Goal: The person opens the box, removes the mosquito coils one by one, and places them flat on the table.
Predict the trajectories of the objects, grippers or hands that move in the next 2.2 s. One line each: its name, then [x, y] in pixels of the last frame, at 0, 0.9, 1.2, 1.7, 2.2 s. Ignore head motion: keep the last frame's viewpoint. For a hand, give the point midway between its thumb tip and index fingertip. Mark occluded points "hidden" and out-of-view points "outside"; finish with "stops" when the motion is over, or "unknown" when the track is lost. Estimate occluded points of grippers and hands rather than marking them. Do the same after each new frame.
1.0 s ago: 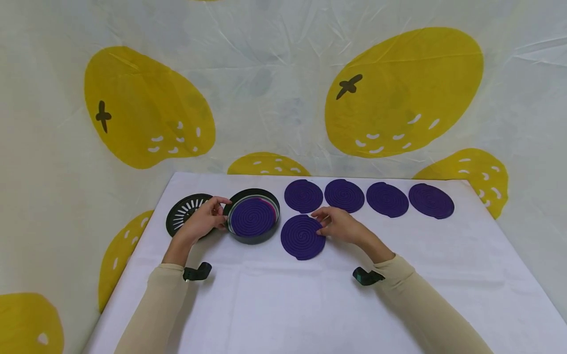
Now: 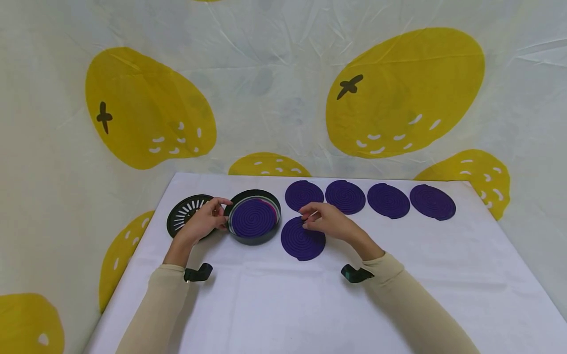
right hand: [308, 221] [284, 212] [277, 209] [271, 209] [265, 212]

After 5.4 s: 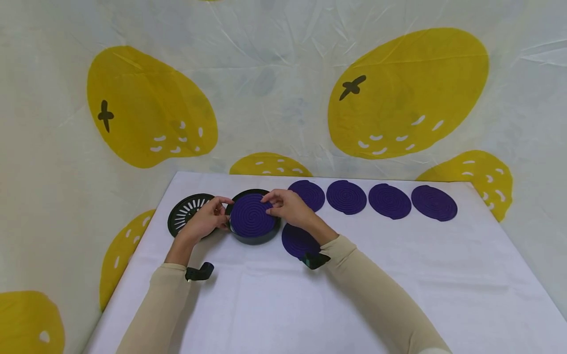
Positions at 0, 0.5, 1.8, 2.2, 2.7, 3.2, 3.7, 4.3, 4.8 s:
purple mosquito coil: [253, 215] [255, 215] [271, 207] [279, 207] [288, 211] [302, 215] [310, 218] [322, 222] [334, 226]
right hand: [269, 208] [271, 209] [288, 199] [296, 199] [305, 202] [319, 205] [327, 208] [339, 211] [351, 213]

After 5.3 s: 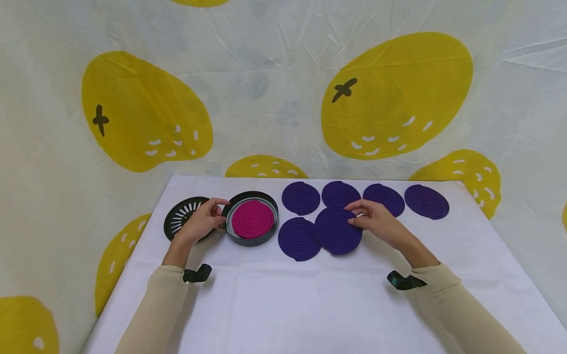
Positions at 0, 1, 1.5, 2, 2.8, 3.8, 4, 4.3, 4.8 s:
purple mosquito coil: [338, 230] [348, 235] stops
right hand: [354, 217] [362, 223] [364, 225] [365, 223] [367, 225] [367, 225] [366, 225] [367, 223] [362, 218]

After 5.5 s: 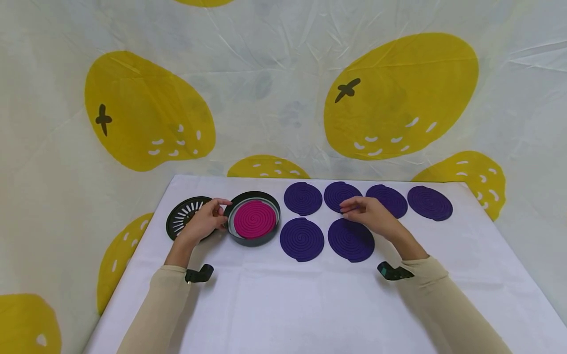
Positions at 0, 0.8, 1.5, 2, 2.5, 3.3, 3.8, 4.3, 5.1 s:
right hand: [349, 212] [325, 210] [303, 211] [286, 209] [273, 207] [262, 209] [261, 211] [263, 205] [266, 209]

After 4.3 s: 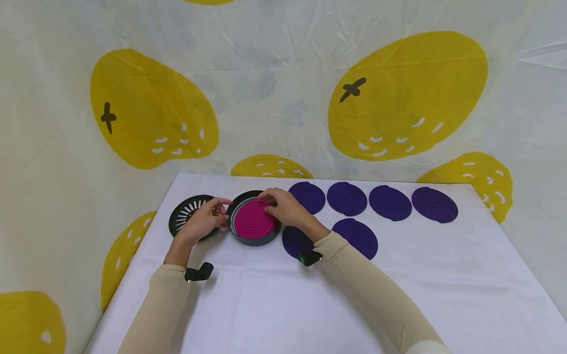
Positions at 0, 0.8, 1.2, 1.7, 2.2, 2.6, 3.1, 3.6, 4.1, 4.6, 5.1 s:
pink mosquito coil: [255, 219] [253, 217] [253, 216] [254, 215] [253, 214] [255, 214] [259, 209] [269, 207] [281, 210] [295, 214] [308, 218]
right hand: [266, 204] [269, 209] [268, 213] [268, 213] [267, 212] [269, 210] [275, 204] [284, 203] [294, 204] [308, 205] [322, 208]

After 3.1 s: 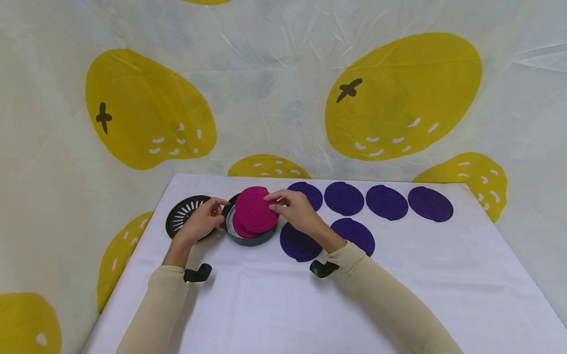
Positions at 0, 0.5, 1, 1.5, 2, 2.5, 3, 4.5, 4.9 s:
pink mosquito coil: [257, 209] [267, 207] [279, 210] [292, 214] [306, 218] [315, 219] [333, 219] [369, 224] [376, 224]
right hand: [272, 204] [282, 203] [292, 204] [305, 205] [319, 208] [331, 211] [349, 210] [388, 215] [396, 215]

